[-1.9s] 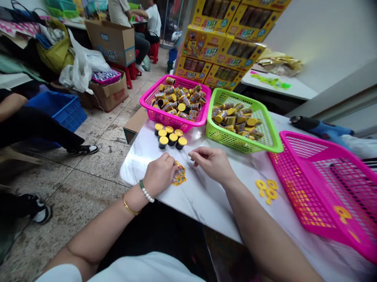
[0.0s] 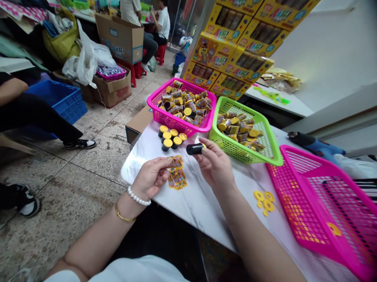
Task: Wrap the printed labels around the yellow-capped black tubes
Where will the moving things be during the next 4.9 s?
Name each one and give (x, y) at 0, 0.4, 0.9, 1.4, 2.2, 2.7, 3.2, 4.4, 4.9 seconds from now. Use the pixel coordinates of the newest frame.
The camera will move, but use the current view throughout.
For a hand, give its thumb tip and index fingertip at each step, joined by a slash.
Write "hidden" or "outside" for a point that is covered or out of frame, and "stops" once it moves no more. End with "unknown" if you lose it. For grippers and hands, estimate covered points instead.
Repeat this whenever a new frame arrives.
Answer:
yellow-capped black tube: (196, 149) (191, 158) (192, 160) (192, 162) (191, 161) (192, 161) (177, 170) (176, 165) (175, 171)
printed yellow label sleeve: (175, 162) (176, 160) (177, 161) (177, 161) (177, 159) (179, 161) (172, 169) (173, 164) (173, 170)
left hand: (173, 160)/(170, 162) (171, 158)/(176, 158) (169, 157)/(172, 158) (174, 156)/(170, 160) (175, 156)/(174, 159) (173, 160)/(169, 157) (182, 175)/(181, 164) (179, 169)/(176, 162) (177, 163)/(176, 169)
right hand: (200, 148)/(201, 142) (194, 157)/(193, 150) (195, 161)/(195, 153) (194, 158)/(192, 157) (195, 156)/(195, 157) (191, 164)/(196, 157) (181, 177)/(181, 165) (176, 174)/(180, 166) (181, 175)/(180, 169)

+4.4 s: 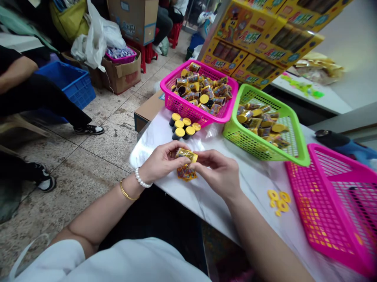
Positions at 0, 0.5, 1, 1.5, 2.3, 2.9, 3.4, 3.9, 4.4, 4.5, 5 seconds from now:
yellow-capped black tube: (196, 128) (196, 128) (196, 128) (196, 128) (173, 181) (171, 182) (221, 170) (221, 174) stops
printed yellow label sleeve: hidden hidden hidden hidden hidden hidden (187, 167) (196, 176) (191, 182) (190, 184) (191, 178)
left hand: (192, 161)/(189, 152) (192, 153)/(187, 160) (191, 144)/(186, 156) (196, 158)/(190, 159) (176, 180)/(169, 177) (172, 177)/(168, 175) (187, 174)/(184, 172) (191, 175)/(190, 175) (179, 178)/(181, 183) (182, 180)/(183, 183) (185, 181)/(184, 181)
right hand: (188, 166)/(192, 158) (194, 166)/(193, 160) (189, 164)/(189, 153) (205, 134)/(205, 123) (171, 187)/(171, 178) (165, 185)/(169, 178) (216, 172)/(223, 164) (216, 184)/(208, 180) (200, 174)/(190, 189) (197, 176)/(187, 189) (189, 181)/(186, 187)

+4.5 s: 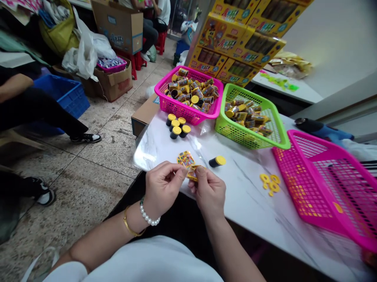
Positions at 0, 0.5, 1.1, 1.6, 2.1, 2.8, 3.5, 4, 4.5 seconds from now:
yellow-capped black tube: (217, 162) (217, 162) (217, 162) (217, 162) (216, 169) (212, 167) (195, 169) (198, 170) (257, 123)
printed yellow label sleeve: (192, 173) (193, 168) (183, 173) (182, 169) (190, 164) (198, 164) (192, 167) (196, 169) (255, 122)
left hand: (185, 169)/(186, 173) (187, 172)/(187, 172) (183, 170)/(179, 173) (177, 169)/(174, 173) (188, 163)/(182, 166) (190, 162)/(185, 158) (197, 174)/(195, 165) (200, 163)/(197, 166) (187, 153)/(181, 148)
right hand: (198, 165)/(190, 179) (191, 171)/(189, 177) (188, 176)/(186, 178) (192, 170)/(191, 165) (221, 170)/(218, 159) (210, 171)/(220, 162) (201, 178)/(203, 167) (205, 175)/(206, 167) (247, 129)/(255, 115)

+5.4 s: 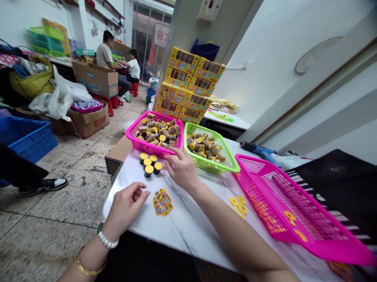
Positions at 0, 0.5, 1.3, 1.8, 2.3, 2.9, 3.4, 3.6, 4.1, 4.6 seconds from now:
printed yellow label sleeve: hidden hidden (163, 198) (167, 191) (170, 195) (165, 196) (158, 195) (154, 197) (149, 199) (145, 192)
left hand: (148, 192)/(146, 190) (148, 187)/(144, 186) (159, 198)/(158, 195) (165, 202)/(169, 198) (163, 198)/(165, 201) (164, 199)/(163, 200) (156, 202)/(156, 198) (153, 199)/(152, 198) (151, 202)/(147, 205) (140, 187)/(139, 193)
right hand: (166, 160)/(163, 158) (159, 164)/(156, 160) (174, 184)/(172, 186) (167, 191)/(170, 200) (171, 187)/(170, 201) (166, 195)/(170, 210) (162, 196)/(164, 201) (159, 202)/(160, 209) (156, 201)/(158, 209) (159, 173)/(162, 167)

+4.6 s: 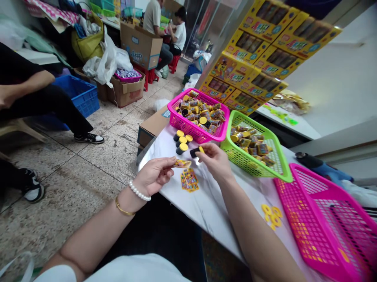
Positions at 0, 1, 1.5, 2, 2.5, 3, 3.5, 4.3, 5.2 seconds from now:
yellow-capped black tube: (197, 152) (199, 162) (199, 162) (198, 164) (188, 169) (183, 169) (184, 166) hidden hidden
yellow-capped black tube: (188, 139) (188, 139) (188, 139) (188, 139) (188, 139) (188, 139) (188, 139) (188, 139) (176, 181)
left hand: (178, 158)/(176, 163) (181, 156)/(179, 160) (185, 162)/(180, 165) (182, 158)/(181, 164) (178, 166)/(185, 163) (192, 176)/(188, 168) (193, 167)/(187, 164) (191, 164)/(186, 165) (181, 176)/(178, 177)
right hand: (195, 151)/(199, 147) (195, 164)/(204, 158) (202, 158)/(204, 157) (194, 167)/(200, 159) (187, 173)/(190, 163) (189, 175)/(187, 169) (193, 169)/(189, 166) (205, 143)/(206, 135) (175, 187)/(174, 178)

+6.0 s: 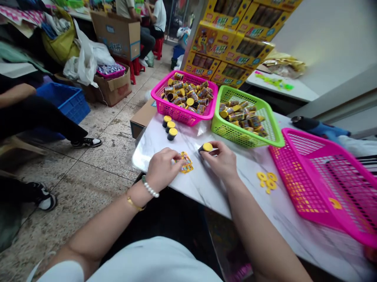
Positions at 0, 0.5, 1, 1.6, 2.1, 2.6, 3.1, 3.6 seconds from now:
yellow-capped black tube: (206, 148) (207, 147) (207, 147) (207, 147) (207, 147) (207, 147) (205, 148) (197, 154)
printed yellow label sleeve: (184, 161) (183, 160) (192, 160) (189, 161) (188, 163) (183, 158) (182, 157) (184, 155)
left hand: (182, 161)/(179, 163) (179, 156)/(178, 161) (187, 164)/(188, 162) (185, 159)/(186, 164) (187, 160)/(186, 167) (186, 160)/(179, 164) (179, 153)/(179, 153) (180, 151)/(182, 152)
right hand: (203, 152)/(207, 146) (213, 147)/(209, 154) (192, 152)/(194, 161) (194, 152)/(194, 165) (192, 155)/(191, 165) (190, 159)/(189, 162) (210, 148)/(206, 140) (200, 156)/(203, 150)

